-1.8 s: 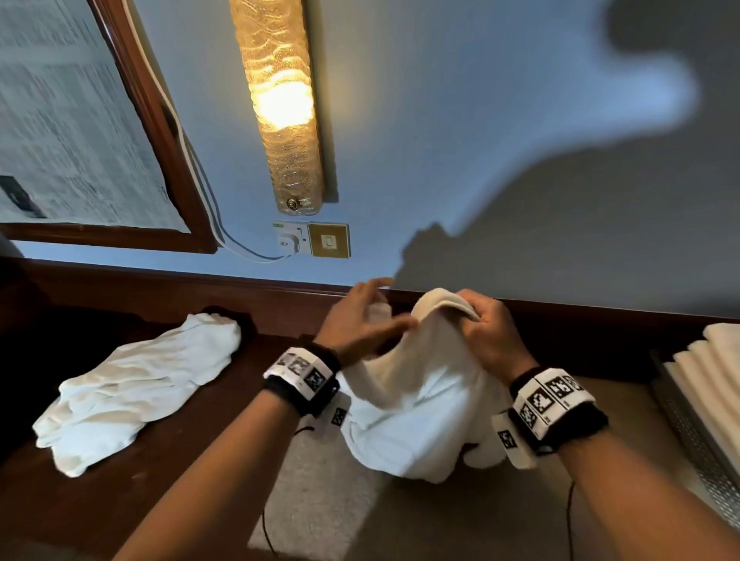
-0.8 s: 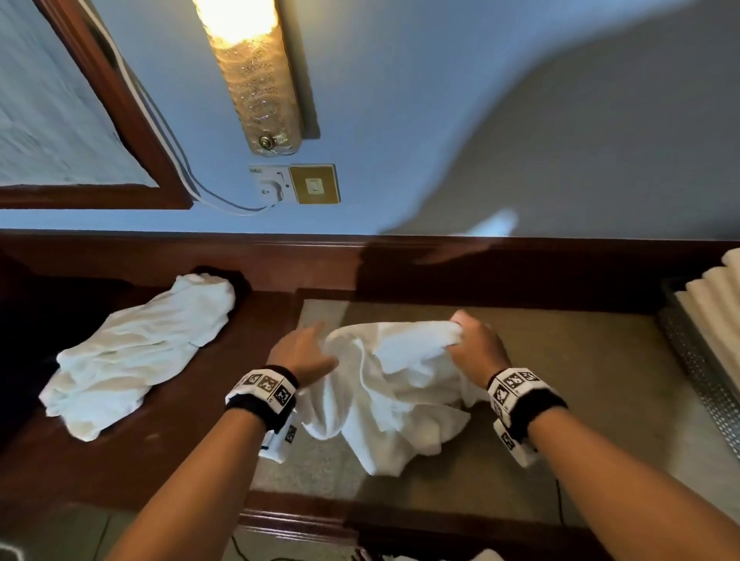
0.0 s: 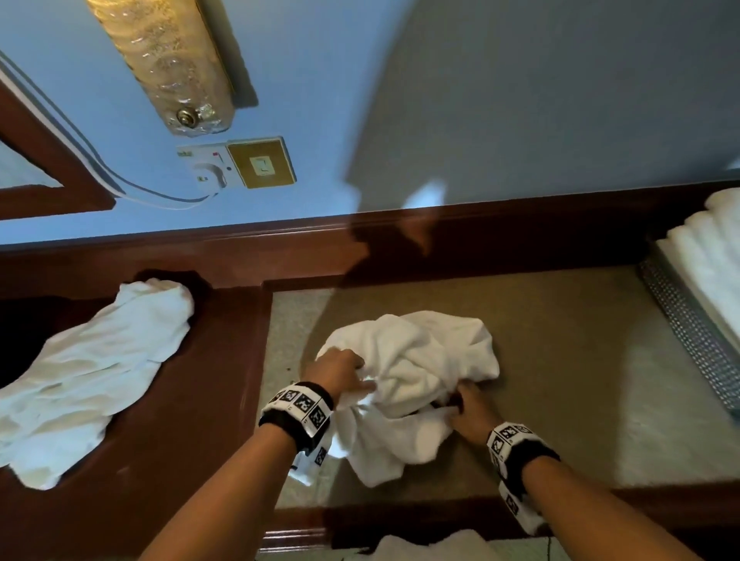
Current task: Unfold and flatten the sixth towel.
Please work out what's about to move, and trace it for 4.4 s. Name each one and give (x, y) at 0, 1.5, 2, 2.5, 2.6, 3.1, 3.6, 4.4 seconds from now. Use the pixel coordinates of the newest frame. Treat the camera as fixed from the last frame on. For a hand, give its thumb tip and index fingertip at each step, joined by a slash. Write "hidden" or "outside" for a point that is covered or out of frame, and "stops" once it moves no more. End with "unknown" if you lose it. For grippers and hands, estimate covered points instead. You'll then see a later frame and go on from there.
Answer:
white towel: (401, 387) (403, 391) (403, 393) (402, 400) (400, 402) (393, 405) stops
left hand: (374, 381)/(355, 385) (366, 380)/(364, 375) (431, 388)/(429, 376) (428, 356)/(429, 359) (430, 354)/(431, 352) (430, 356)/(427, 374) (412, 357)/(415, 362) (397, 348)/(398, 353)
right hand: (448, 416)/(450, 398) (434, 422)/(443, 413) (441, 386)/(433, 383) (446, 369)/(441, 364) (444, 366)/(444, 355) (436, 357)/(440, 354) (423, 359)/(424, 351) (406, 350)/(404, 344)

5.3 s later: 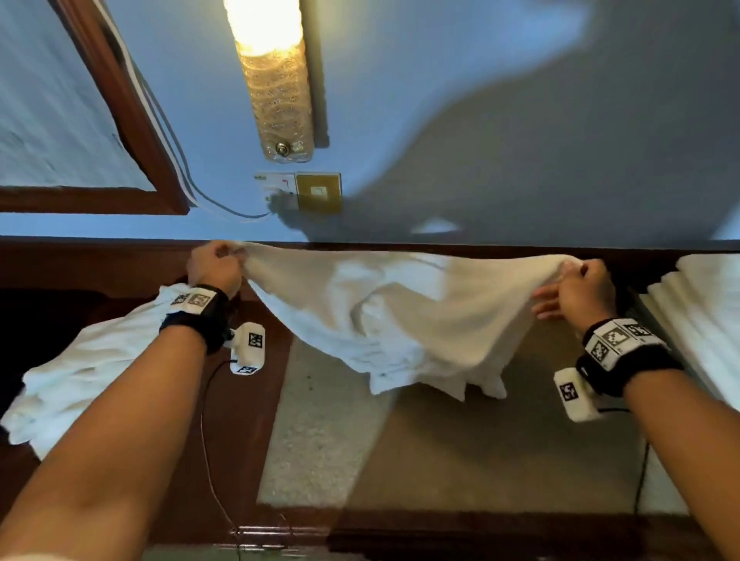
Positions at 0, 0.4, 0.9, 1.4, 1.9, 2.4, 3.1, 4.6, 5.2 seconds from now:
white towel: (399, 315) (448, 287) (627, 461) (576, 544) (465, 410) (434, 401) (439, 394) (446, 409) (445, 423)
left hand: (242, 255)/(242, 252) (152, 173)/(161, 168) outside (147, 276)/(177, 265) (282, 287)/(282, 285) (328, 313)/(326, 302) (383, 327)/(373, 306) (490, 357)/(473, 332) (553, 482)/(528, 447)
right hand: (569, 263)/(564, 270) outside outside outside (614, 291)/(623, 297) (522, 312)/(534, 304) (469, 320)/(471, 312) (591, 407)/(617, 428) (634, 483)/(651, 511)

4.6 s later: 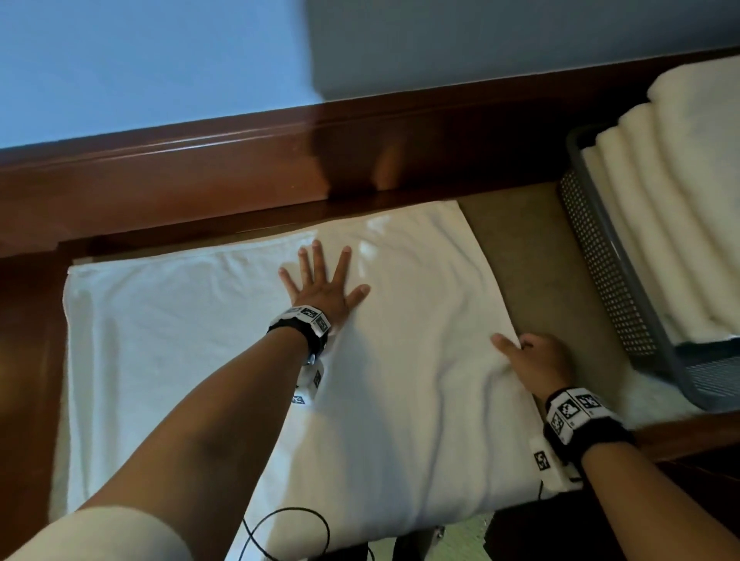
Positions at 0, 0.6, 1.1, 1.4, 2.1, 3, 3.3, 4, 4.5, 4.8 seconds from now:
white towel: (303, 376) (294, 403) (306, 411) (316, 415) (320, 414) (264, 443) (237, 466) (208, 522) (191, 555) (194, 551)
left hand: (366, 285)/(345, 249) (436, 443)/(412, 398) (442, 444)/(415, 397) (437, 441)/(415, 396) (407, 454)/(404, 420) outside outside outside outside outside
right hand: (494, 334)/(521, 360) (532, 421)/(546, 450) (556, 437)/(566, 451) (473, 455)/(474, 414) (466, 447)/(482, 406) outside outside outside outside outside

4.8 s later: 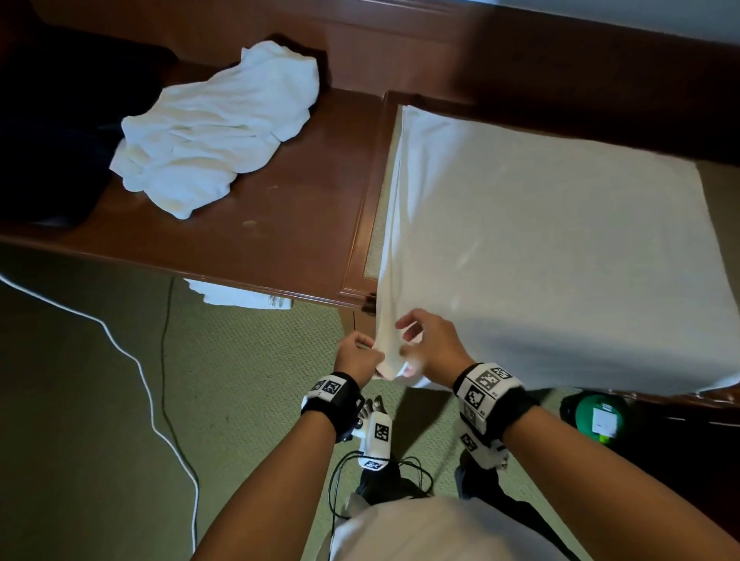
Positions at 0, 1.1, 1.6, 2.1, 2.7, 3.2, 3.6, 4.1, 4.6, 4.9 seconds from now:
white towel: (555, 257) (551, 243) (557, 231) (542, 218) (550, 219) (545, 226) (533, 235) (535, 238) (540, 233) (531, 238)
left hand: (379, 359)/(372, 349) (420, 287)/(421, 255) (453, 225)/(449, 198) (446, 166)/(438, 141) (479, 162)/(472, 140) (524, 168)/(514, 142) (554, 196)/(540, 168) (555, 195)/(540, 167) (556, 195)/(541, 167) (544, 209)/(535, 181)
right hand: (403, 351)/(398, 332) (437, 293)/(440, 265) (478, 208)/(485, 187) (479, 197)/(489, 171) (526, 166)/(526, 141) (548, 180)/(545, 160) (651, 165)/(663, 153) (676, 164)/(700, 175) (650, 186)/(668, 166) (664, 245)/(691, 238)

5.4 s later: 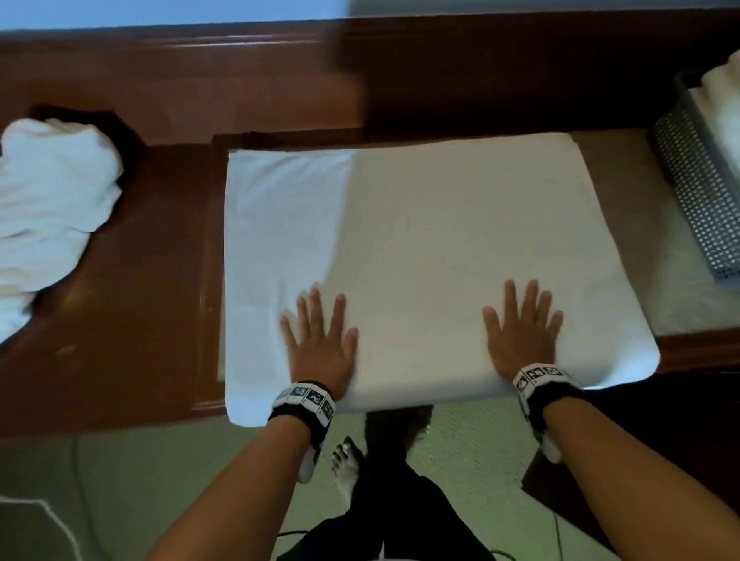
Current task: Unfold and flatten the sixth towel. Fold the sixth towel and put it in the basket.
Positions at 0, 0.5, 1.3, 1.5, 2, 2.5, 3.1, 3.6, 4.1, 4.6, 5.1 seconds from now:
white towel: (422, 272) (431, 280) (432, 266) (434, 272) (468, 310) (460, 267) (425, 224) (420, 227) (410, 230) (421, 227) (424, 219)
left hand: (350, 329)/(334, 297) (345, 367)/(332, 340) (377, 413)/(386, 404) (375, 408)/(376, 407) (364, 413)/(370, 410) (341, 264)/(343, 274) (322, 157)/(320, 166) (351, 153)/(350, 159) (496, 198)/(477, 172) (498, 196)/(476, 171) (501, 193)/(477, 169)
right hand: (492, 310)/(512, 285) (508, 357)/(511, 335) (481, 397)/(483, 388) (487, 403)/(485, 392) (569, 379)/(573, 383) (572, 239)/(571, 247) (506, 143)/(507, 153) (487, 152)/(484, 147) (552, 162)/(538, 145) (557, 141)/(555, 138) (574, 200)/(589, 213)

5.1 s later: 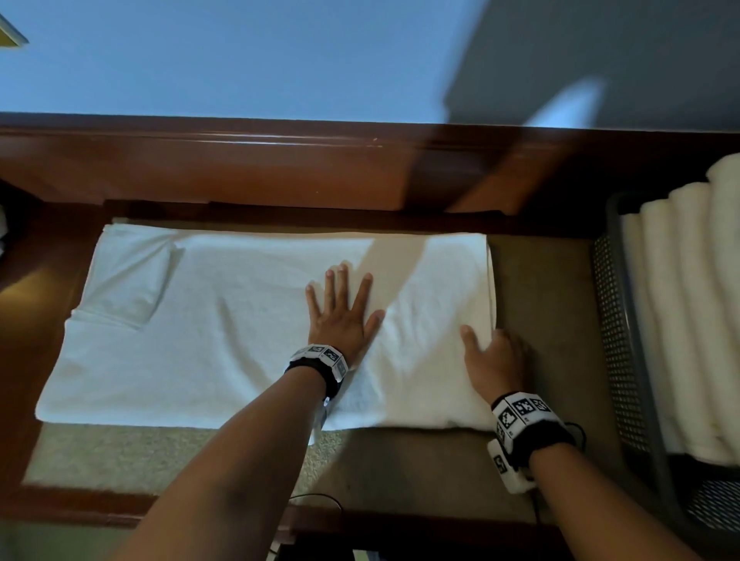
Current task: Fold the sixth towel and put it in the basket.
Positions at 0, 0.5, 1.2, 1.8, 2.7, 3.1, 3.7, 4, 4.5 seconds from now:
white towel: (283, 330) (288, 329) (293, 333) (285, 334) (256, 326) (250, 323) (258, 332) stops
left hand: (379, 309)/(364, 273) (378, 309)/(364, 273) (308, 326)/(304, 298) (149, 278)/(146, 246) (125, 246)/(122, 215) (92, 334)/(63, 320) (70, 354)/(64, 355) (165, 366)/(172, 326) (75, 361)/(55, 349)
right hand: (466, 328)/(493, 339) (436, 342)/(456, 306) (345, 355)/(366, 317) (180, 302)/(202, 269) (181, 294)/(201, 263) (183, 294)/(198, 262) (186, 359)/(208, 322) (196, 367)/(217, 330) (193, 365)/(214, 328)

